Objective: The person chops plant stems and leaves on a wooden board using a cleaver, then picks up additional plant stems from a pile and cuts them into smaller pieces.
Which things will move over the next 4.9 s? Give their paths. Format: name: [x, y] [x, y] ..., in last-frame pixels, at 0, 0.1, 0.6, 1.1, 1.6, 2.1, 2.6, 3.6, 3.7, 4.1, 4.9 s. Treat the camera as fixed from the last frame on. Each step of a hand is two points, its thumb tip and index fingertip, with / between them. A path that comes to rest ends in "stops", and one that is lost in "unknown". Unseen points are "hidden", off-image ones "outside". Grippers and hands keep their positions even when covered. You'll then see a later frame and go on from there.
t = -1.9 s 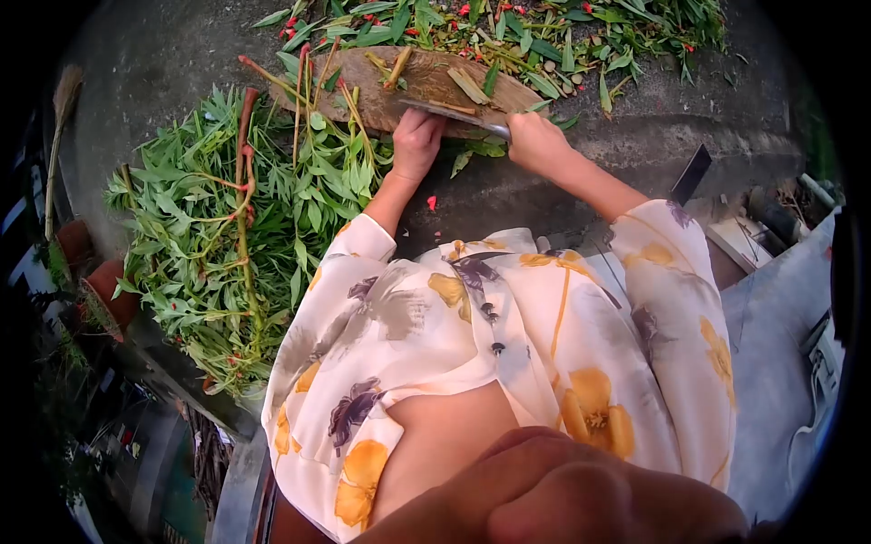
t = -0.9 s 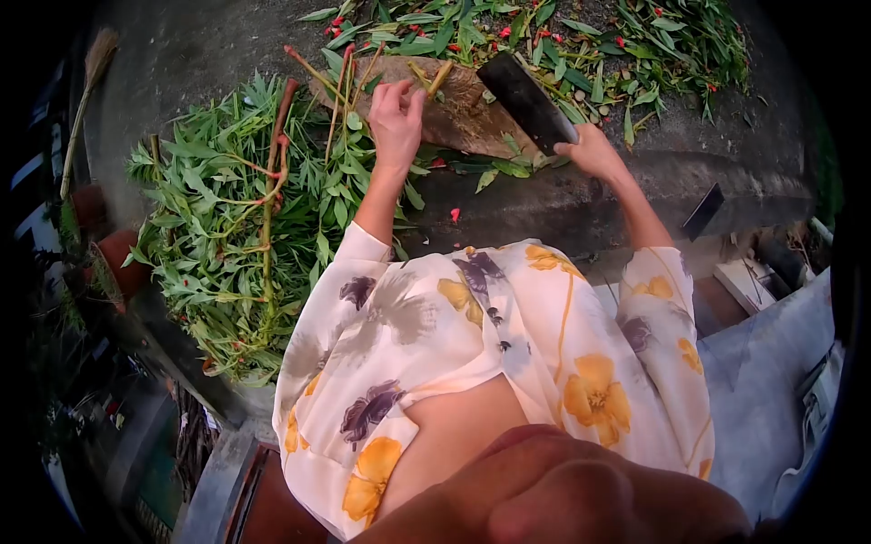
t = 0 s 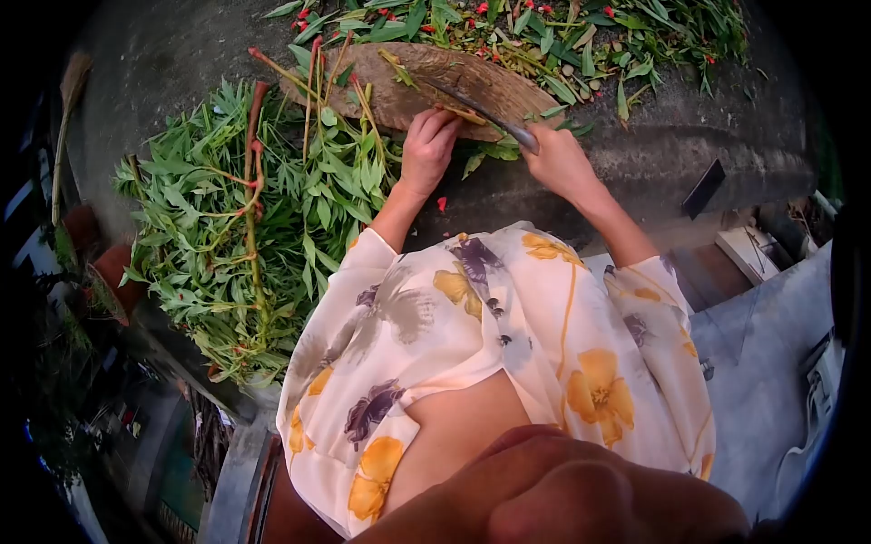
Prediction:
metal cleaver: [476, 109] [476, 116] [472, 127] [479, 129] [486, 126] [472, 115] [496, 84] [486, 105] [487, 114] [471, 117] [505, 68]
thick yellow-green stem piece: [460, 113] [463, 113] [460, 112] [461, 112] [461, 113] [453, 108] [458, 111] [460, 99] [458, 101] [463, 99] [450, 94]
right hand: [527, 144]/[527, 139] [527, 149]/[525, 143] [531, 153]/[529, 142] [541, 156]/[539, 145] [542, 151]/[540, 143] [532, 144]/[530, 138] [530, 127]/[545, 130] [527, 144]/[531, 143] [527, 149]/[529, 145] [528, 149]/[529, 140] [527, 125]/[542, 131]

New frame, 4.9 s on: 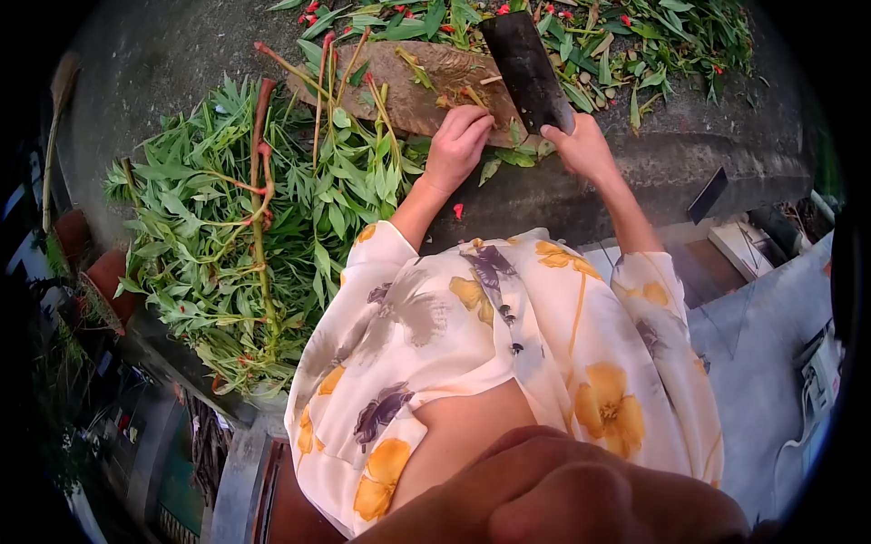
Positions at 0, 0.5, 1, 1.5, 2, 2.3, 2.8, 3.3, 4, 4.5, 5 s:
metal cleaver: [527, 75] [523, 103] [520, 111] [501, 122] [494, 129] [492, 129] [506, 107] [523, 96] [525, 100] [508, 119] [482, 129]
thick yellow-green stem piece: [472, 101] [462, 112] [480, 112] [481, 113] [487, 116] [488, 116] [488, 118] hidden hidden hidden hidden
short green stem piece with leaf: [415, 68] [415, 68] [415, 68] [415, 68] [415, 68] [415, 68] [415, 68] [409, 66] [470, 114] stops
left hand: [472, 125]/[474, 115] [460, 130]/[463, 117] [465, 113]/[463, 105] [475, 125]/[478, 115] [472, 124]/[474, 115] [472, 124]/[473, 117] [477, 118]/[478, 113] [411, 58]/[393, 60] [466, 129]/[467, 114] [467, 124]/[473, 114] [463, 129]/[468, 120]
right hand: [548, 135]/[562, 140] [555, 148]/[562, 150] [551, 156]/[559, 161] [545, 159]/[547, 155] [542, 172]/[547, 165] [543, 173]/[549, 166] [542, 150]/[547, 148] [562, 135]/[575, 135] [553, 142]/[564, 145] [546, 145]/[552, 143] [553, 147]/[548, 138]

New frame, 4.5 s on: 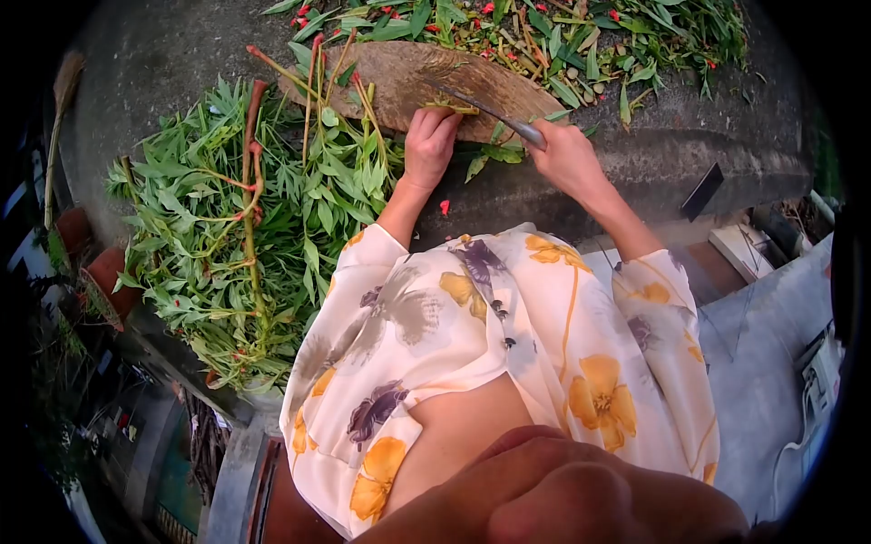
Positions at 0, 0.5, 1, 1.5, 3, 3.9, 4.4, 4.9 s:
metal cleaver: [493, 114] [467, 125] [460, 124] [486, 77] [473, 108] [467, 109] [510, 70] [526, 99]
thin red-tipped leafy stems: [370, 113] [370, 113] [370, 113] [370, 113] [370, 113] [370, 113] [363, 107] [420, 101]
right hand: [530, 139]/[537, 137] [538, 142]/[533, 133] [532, 142]/[528, 132] [517, 122]/[527, 122] [526, 133]/[521, 128] [510, 143]/[531, 143] [543, 112]/[556, 116] [547, 151]/[558, 154]

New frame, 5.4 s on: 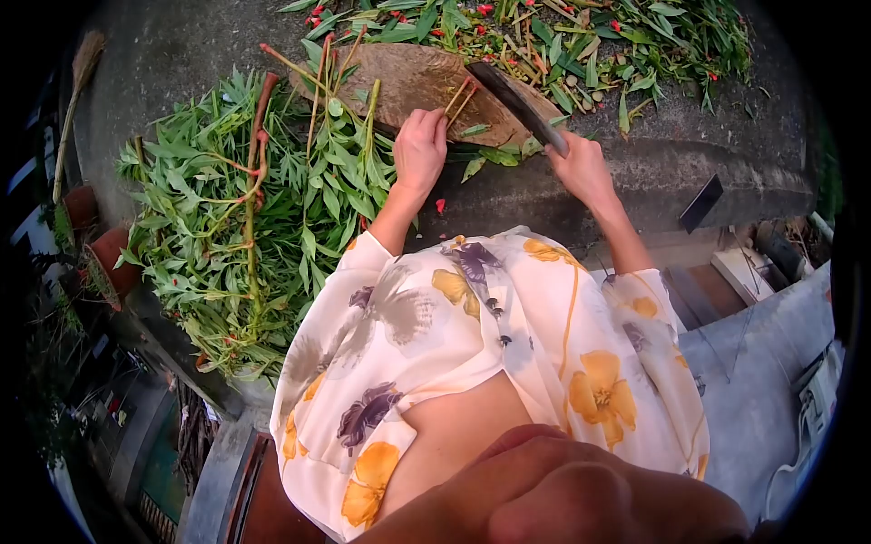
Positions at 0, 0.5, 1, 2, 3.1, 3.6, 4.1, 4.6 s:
metal cleaver: [517, 105] [521, 101] [518, 83] [513, 82] [514, 81] [513, 83] [516, 83] [484, 76]
thin red-tipped leafy stems: [455, 106] [438, 106] [435, 103] hidden [435, 101] [434, 101] [433, 100] [447, 119]
left hand: [444, 119]/[442, 109] [423, 105]/[427, 97] [418, 101]/[424, 93] unknown
right hand: [550, 144]/[555, 143] [585, 109]/[582, 99] [584, 67]/[573, 60] [577, 62]/[565, 54] [579, 64]/[567, 55] [578, 68]/[565, 58] [580, 84]/[570, 74] [489, 124]/[498, 131]

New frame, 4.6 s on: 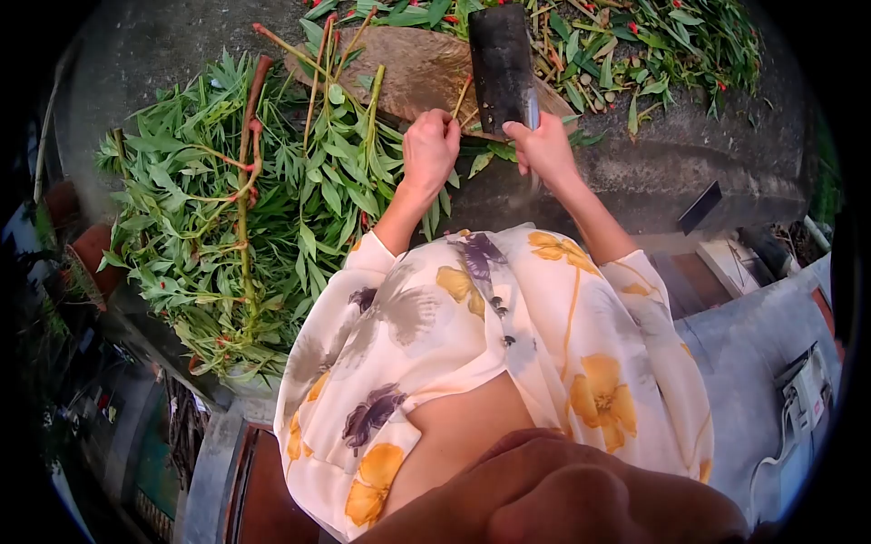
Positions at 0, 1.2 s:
metal cleaver: [504, 71] [470, 58]
right hand: [505, 121]/[514, 129] [478, 99]/[485, 109]

